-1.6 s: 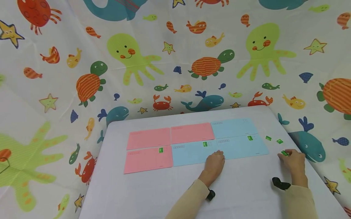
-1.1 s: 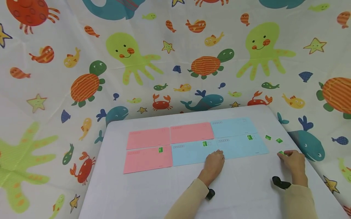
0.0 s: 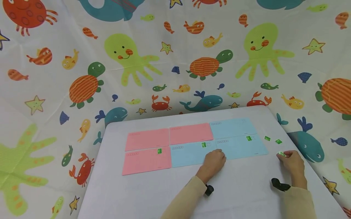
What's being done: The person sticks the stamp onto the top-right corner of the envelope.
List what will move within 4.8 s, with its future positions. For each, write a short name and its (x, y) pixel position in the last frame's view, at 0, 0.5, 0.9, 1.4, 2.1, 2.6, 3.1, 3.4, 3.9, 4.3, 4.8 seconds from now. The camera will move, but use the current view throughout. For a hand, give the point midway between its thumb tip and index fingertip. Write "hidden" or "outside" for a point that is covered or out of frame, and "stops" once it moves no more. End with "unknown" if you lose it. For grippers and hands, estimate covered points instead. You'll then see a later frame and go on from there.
green postage stamp: (281, 153) (281, 154) (281, 154) (281, 154) (282, 154) (281, 154) (275, 147) (272, 143) (270, 138) (262, 134) (254, 125)
left hand: (222, 158) (222, 153) (218, 143) (213, 139) stops
right hand: (282, 156) (282, 156) (283, 155) (284, 155) (286, 156) (284, 152) (276, 146) (272, 142) (269, 136) (262, 134) (255, 125)

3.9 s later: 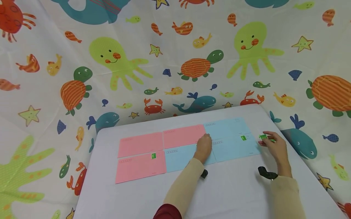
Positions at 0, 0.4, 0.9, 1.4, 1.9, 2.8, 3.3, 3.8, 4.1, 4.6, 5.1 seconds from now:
green postage stamp: (264, 137) (255, 133) (248, 125) (243, 120) (240, 120) (234, 122) stops
right hand: (262, 135) (256, 133) (249, 124) (244, 120) (240, 119) (235, 122) stops

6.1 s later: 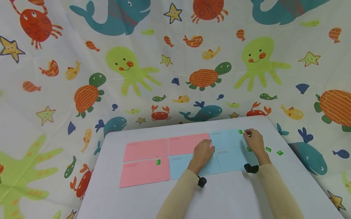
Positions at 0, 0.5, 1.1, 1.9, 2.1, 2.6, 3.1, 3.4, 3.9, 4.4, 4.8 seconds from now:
left hand: (209, 144) (200, 145) (186, 144) (170, 148) (168, 149) (167, 151) (168, 152) stops
right hand: (243, 133) (249, 133) (258, 135) (268, 141) (270, 142) (271, 146) (270, 148) stops

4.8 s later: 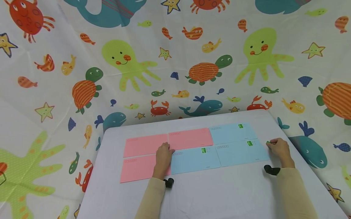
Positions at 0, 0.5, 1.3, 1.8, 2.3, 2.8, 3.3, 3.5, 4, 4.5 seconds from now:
green postage stamp: (268, 142) (269, 142) (269, 139) (269, 139) (267, 138) (265, 135) (260, 132) (257, 132) (252, 130) (246, 129)
right hand: (269, 145) (270, 144) (272, 140) (271, 140) (269, 140) (267, 136) (261, 133) (259, 132) (253, 131) (247, 130)

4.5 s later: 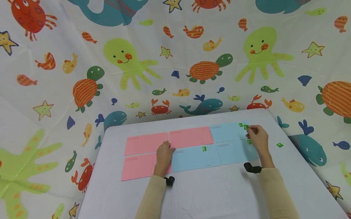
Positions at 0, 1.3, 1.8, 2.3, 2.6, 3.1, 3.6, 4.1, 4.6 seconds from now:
green postage stamp: (246, 127) (233, 125) (229, 125) (225, 125) (221, 125) (215, 125) (210, 125) (205, 128) (201, 129)
right hand: (247, 128) (233, 125) (230, 125) (225, 126) (221, 125) (216, 126) (210, 126) (205, 128) (201, 129)

